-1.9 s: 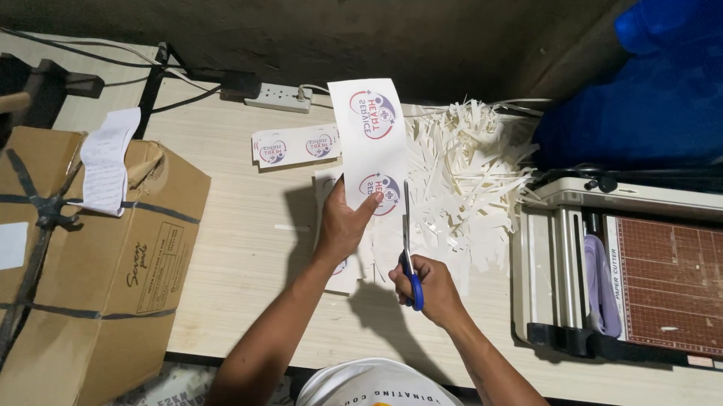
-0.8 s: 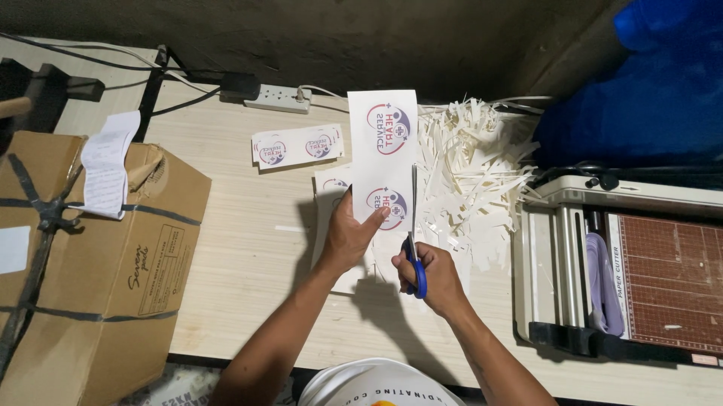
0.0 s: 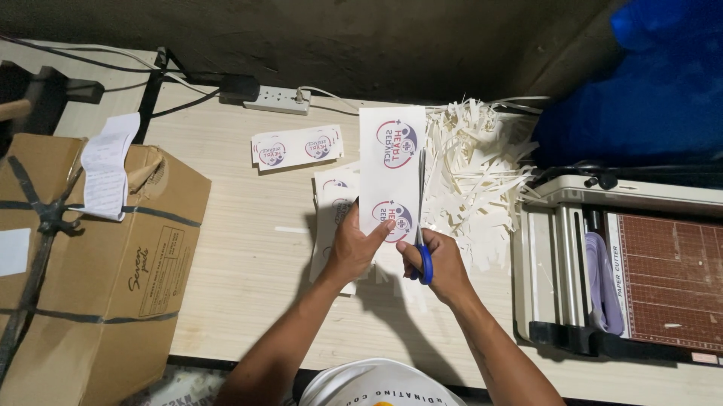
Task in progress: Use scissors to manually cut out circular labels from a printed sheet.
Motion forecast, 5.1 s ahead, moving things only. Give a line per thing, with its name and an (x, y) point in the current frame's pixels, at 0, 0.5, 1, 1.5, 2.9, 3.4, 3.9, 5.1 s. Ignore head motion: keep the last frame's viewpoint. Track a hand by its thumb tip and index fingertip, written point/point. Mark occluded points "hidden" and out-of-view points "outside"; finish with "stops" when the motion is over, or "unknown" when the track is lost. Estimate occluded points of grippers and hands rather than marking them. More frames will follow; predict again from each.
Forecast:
blue-handled scissors: (420, 223) (428, 213) (429, 209) (430, 208) (446, 194) (463, 203) (484, 202) (410, 253)
white sheet with two heart logos: (392, 180) (401, 190) (401, 196) (402, 200) (399, 213) (400, 239) (394, 214) (338, 196)
left hand: (392, 222)/(387, 202) (399, 235)/(391, 213) (400, 240)/(395, 220) (400, 244)/(394, 222) (382, 226)/(350, 187) (388, 234)/(384, 205) (362, 235)/(384, 219) (396, 203)/(394, 198)
right hand: (397, 242)/(405, 255) (406, 234)/(404, 238) (405, 229)/(404, 234) (405, 229)/(407, 234) (413, 224)/(421, 229) (430, 234)/(432, 230) (449, 226)/(451, 227) (389, 275)/(396, 280)

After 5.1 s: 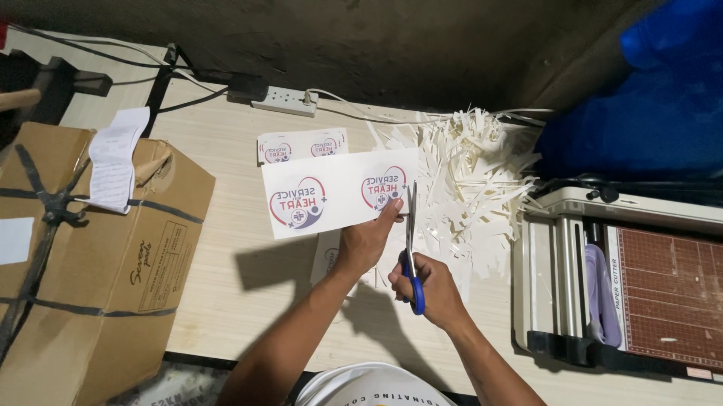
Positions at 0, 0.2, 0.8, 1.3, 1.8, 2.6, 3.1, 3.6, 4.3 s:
blue-handled scissors: (410, 253) (411, 250) (419, 236) (420, 228) (458, 209) (407, 252) (409, 248) (415, 241) (417, 238)
white sheet with two heart logos: (341, 194) (342, 193) (354, 201) (355, 192) (395, 187) (380, 153) (385, 152) (397, 165) (396, 165)
left hand: (398, 203)/(396, 198) (399, 200)/(397, 196) (408, 215)/(403, 212) (405, 209)/(401, 209) (404, 230)/(402, 220) (388, 192)/(382, 185) (392, 192)/(384, 184) (399, 206)/(389, 194) (401, 208)/(392, 196)
right hand: (389, 274)/(396, 280) (391, 274)/(397, 279) (397, 259)/(403, 264) (400, 250)/(408, 257) (424, 234)/(430, 229) (390, 275)/(395, 275) (393, 272)/(399, 278) (395, 264)/(400, 269) (398, 261)/(405, 270)

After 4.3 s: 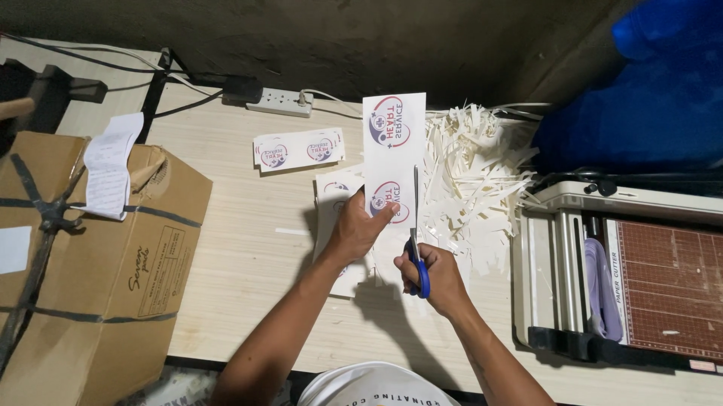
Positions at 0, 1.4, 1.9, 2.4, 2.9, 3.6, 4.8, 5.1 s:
blue-handled scissors: (415, 236) (431, 208) (432, 205) (439, 204) (453, 205) (413, 243) (411, 251) (409, 249)
white sheet with two heart logos: (392, 164) (407, 191) (408, 190) (388, 184) (373, 227) (287, 156) (291, 151) (291, 151)
left hand: (397, 207)/(389, 195) (408, 235)/(405, 222) (408, 236)/(404, 224) (399, 225)/(399, 219) (343, 219)/(345, 210) (276, 173)/(276, 168) (325, 240)/(310, 233) (316, 236)/(308, 233)
right hand: (396, 259)/(403, 268) (409, 229)/(406, 226) (408, 227)/(407, 229) (407, 236)/(416, 233) (427, 235)/(431, 236) (404, 265)/(422, 267) (408, 274)/(424, 273) (406, 273)/(423, 273)

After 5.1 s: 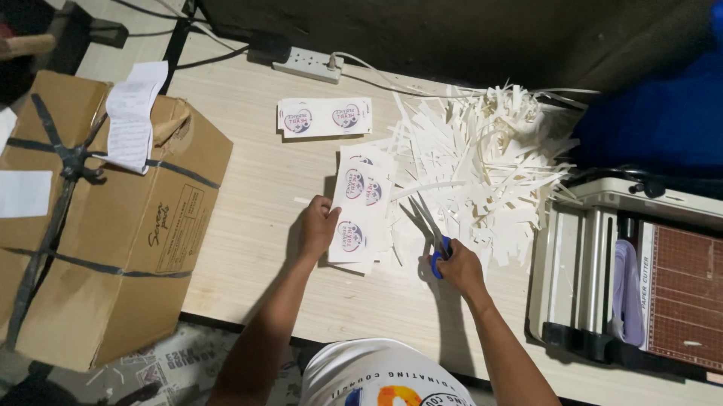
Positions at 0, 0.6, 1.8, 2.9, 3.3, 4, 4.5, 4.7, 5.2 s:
blue-handled scissors: (434, 233) (456, 202) (420, 234) (434, 222) (455, 214) (444, 223) (427, 239) stops
white sheet with two heart logos: (359, 214) (367, 215) (353, 180) (369, 190) (372, 181) (402, 163) (404, 159) stops
left hand: (339, 210)/(331, 206) (400, 231)/(391, 219) (407, 189)/(403, 187) (420, 203)/(418, 196) (418, 210)/(413, 197) (407, 193)/(399, 181) (408, 189)/(400, 176) stops
right hand: (428, 257)/(445, 259) (425, 231)/(433, 231) (402, 257)/(405, 262) (411, 246)/(417, 253) (430, 238)/(429, 239) (418, 250)/(423, 245) (408, 262)/(413, 264) stops

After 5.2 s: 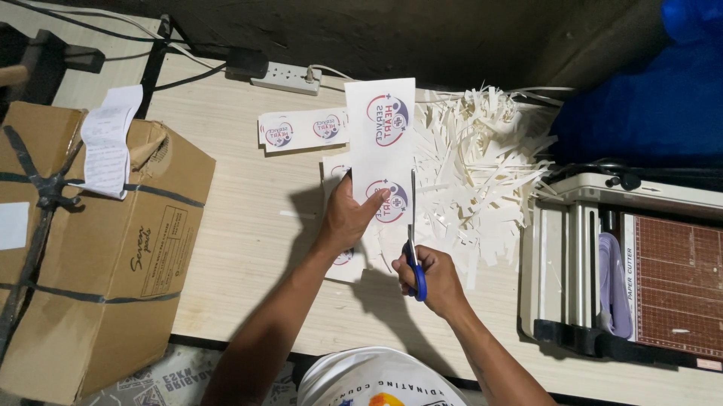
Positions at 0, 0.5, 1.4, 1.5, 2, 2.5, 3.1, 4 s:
blue-handled scissors: (412, 237) (418, 229) (427, 218) (429, 216) (429, 211) (437, 201) (478, 176) (438, 204)
white sheet with two heart logos: (383, 161) (391, 175) (401, 184) (401, 187) (402, 188) (408, 194) (411, 216) (354, 200)
left hand: (388, 192)/(383, 176) (395, 206)/(389, 192) (399, 216)/(390, 203) (401, 219)/(393, 206) (402, 220)/(396, 208) (407, 228)/(402, 214) (394, 241)/(396, 216) (402, 212)/(398, 203)
right hand: (394, 262)/(401, 270) (397, 252)/(401, 257) (404, 242)/(405, 246) (405, 237)/(406, 239) (404, 235)/(410, 245) (413, 222)/(410, 222) (446, 203)/(446, 206) (409, 232)/(413, 232)

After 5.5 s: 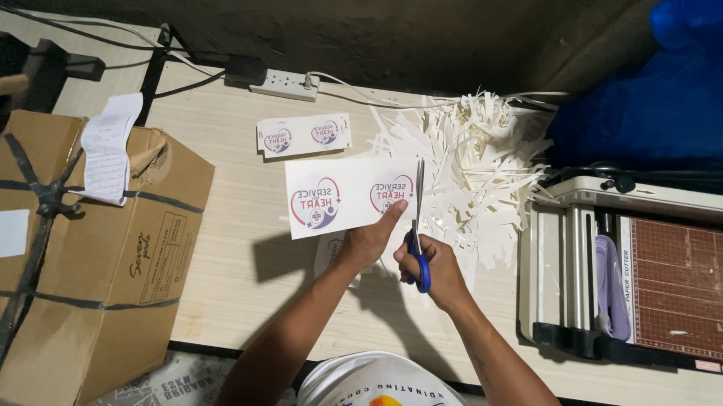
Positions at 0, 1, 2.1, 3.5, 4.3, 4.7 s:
blue-handled scissors: (417, 228) (463, 202) (409, 243) (418, 230) (428, 216) (429, 213)
white sheet with two heart logos: (352, 197) (387, 194) (384, 140) (399, 156) (407, 170) (406, 170)
left hand: (404, 204)/(400, 199) (402, 241)/(404, 225) (390, 184)/(384, 167) (399, 196)/(394, 178) (407, 211)/(402, 194) (407, 211)/(403, 196)
right hand: (396, 252)/(401, 258) (427, 232)/(431, 229) (392, 267)/(397, 267) (397, 251)/(404, 261) (405, 238)/(410, 244) (405, 237)/(411, 247)

